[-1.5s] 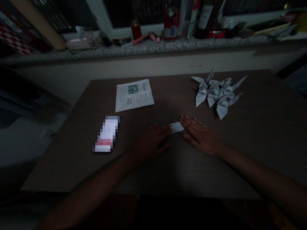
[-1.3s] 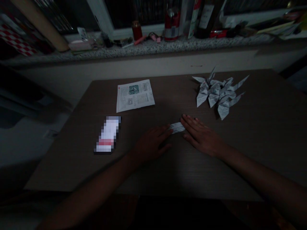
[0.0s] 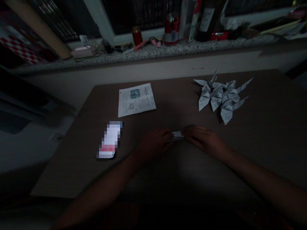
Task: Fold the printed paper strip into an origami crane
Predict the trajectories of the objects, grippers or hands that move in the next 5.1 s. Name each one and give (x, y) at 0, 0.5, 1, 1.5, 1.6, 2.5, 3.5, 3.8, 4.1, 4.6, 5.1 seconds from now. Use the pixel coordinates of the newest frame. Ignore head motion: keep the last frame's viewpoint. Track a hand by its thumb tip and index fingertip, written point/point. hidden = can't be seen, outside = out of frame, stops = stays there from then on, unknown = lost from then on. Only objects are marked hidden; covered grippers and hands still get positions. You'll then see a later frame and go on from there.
partly folded printed paper: (177, 135) (179, 137) (179, 136) (176, 140) (176, 140) (178, 140) (175, 129) (176, 129) (175, 127) (174, 128) (173, 133)
left hand: (173, 144)/(174, 137) (173, 137)/(175, 133) (173, 143)/(178, 137) (169, 142)/(176, 134) (169, 142)/(176, 134) (173, 143)/(175, 137) (173, 140)/(175, 137) (173, 137)/(173, 137) (173, 135)/(171, 136) (170, 135)/(171, 131) (170, 139)/(173, 130)
right hand: (187, 139)/(180, 136) (187, 134)/(180, 130) (187, 134)/(182, 127) (185, 142)/(178, 138) (185, 142)/(178, 138) (184, 140)/(177, 138) (182, 139)/(178, 138) (180, 136)/(179, 137) (180, 134)/(182, 132) (180, 141)/(174, 134) (181, 140)/(175, 135)

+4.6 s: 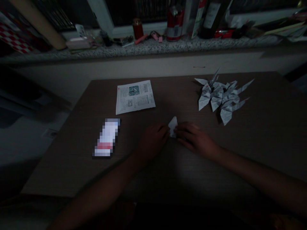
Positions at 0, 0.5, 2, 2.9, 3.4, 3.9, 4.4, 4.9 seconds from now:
partly folded printed paper: (173, 127) (172, 132) (170, 133) (171, 132) (171, 132) (171, 132) (171, 133) (173, 135)
left hand: (169, 134)/(170, 130) (168, 139)/(172, 129) (166, 151)/(169, 139) (165, 151)/(169, 139) (166, 141)/(169, 137) (166, 138)/(168, 134) (167, 137)/(169, 134) (166, 134)/(169, 133)
right hand: (179, 140)/(172, 133) (180, 140)/(174, 134) (172, 144)/(167, 126) (176, 143)/(174, 124) (180, 143)/(172, 134) (180, 140)/(174, 135) (178, 137)/(175, 134) (176, 136)/(172, 130)

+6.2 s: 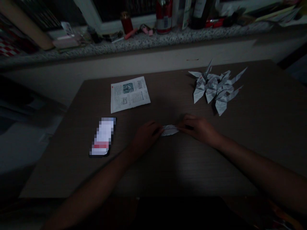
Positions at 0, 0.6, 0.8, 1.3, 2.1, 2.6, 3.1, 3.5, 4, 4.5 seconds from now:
left hand: (163, 130)/(163, 130) (162, 130)/(164, 129) (162, 131)/(165, 130) (157, 130)/(163, 131) (163, 131)/(164, 129) (163, 135)/(165, 131) (169, 147)/(171, 134) (172, 152)/(173, 136) (171, 149)/(174, 135) (169, 138)/(174, 129)
right hand: (177, 129)/(175, 129) (178, 129)/(177, 129) (179, 128)/(178, 130) (176, 136)/(172, 129) (177, 126)/(173, 125) (178, 129)/(175, 128) (181, 133)/(172, 120) (179, 140)/(168, 126) (177, 128)/(168, 115) (176, 131)/(172, 126)

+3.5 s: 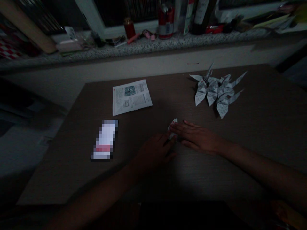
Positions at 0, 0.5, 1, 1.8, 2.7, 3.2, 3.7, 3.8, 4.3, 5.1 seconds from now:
left hand: (175, 155)/(176, 138) (174, 152)/(177, 137) (172, 141)/(176, 132) (170, 134)/(174, 126) (170, 134)/(171, 131) (171, 136)/(171, 134) (170, 140)/(172, 137) (170, 139)/(171, 136) (169, 141)/(172, 137) (170, 144)/(175, 134)
right hand: (181, 143)/(171, 129) (179, 131)/(171, 118) (179, 134)/(174, 128) (178, 133)/(174, 124) (179, 133)/(177, 131) (179, 134)/(177, 133) (182, 139)/(176, 137) (182, 138)/(175, 135) (184, 139)/(175, 135) (184, 141)/(175, 135)

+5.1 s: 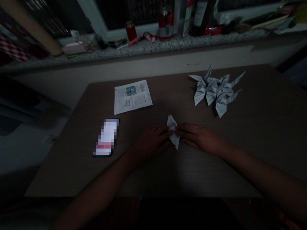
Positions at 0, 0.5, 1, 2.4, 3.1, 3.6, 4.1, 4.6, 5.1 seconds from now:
left hand: (169, 142)/(174, 133) (166, 144)/(172, 134) (170, 148)/(175, 136) (166, 132)/(167, 130) (167, 135)/(169, 131) (168, 140)/(169, 135) (167, 138)/(170, 130) (167, 138)/(172, 133) (167, 137)/(171, 134)
right hand: (182, 140)/(174, 133) (184, 140)/(173, 132) (183, 140)/(173, 131) (183, 131)/(178, 130) (179, 131)/(175, 127) (181, 133)/(174, 129) (180, 140)/(173, 137) (180, 137)/(173, 135) (180, 137)/(173, 135)

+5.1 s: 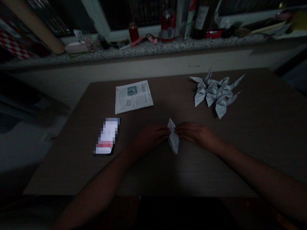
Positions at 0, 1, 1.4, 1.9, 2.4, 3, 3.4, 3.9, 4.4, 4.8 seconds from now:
partly folded printed paper: (173, 136) (172, 136) (173, 137) (173, 136) (173, 135) (169, 130) (168, 131) (169, 129) stops
left hand: (167, 137)/(171, 134) (167, 135)/(169, 132) (169, 137)/(169, 134) (169, 134)/(168, 133) (169, 133)/(166, 132) (171, 136)/(166, 129) (166, 136)/(167, 129) (166, 135)/(171, 130) stops
right hand: (181, 137)/(174, 135) (178, 139)/(175, 135) (178, 135)/(175, 134) (177, 133)/(178, 134) (176, 133)/(177, 131) (176, 138)/(171, 135) (180, 133)/(173, 130) (180, 128)/(176, 128) (180, 126)/(179, 127) (179, 130)/(174, 124)

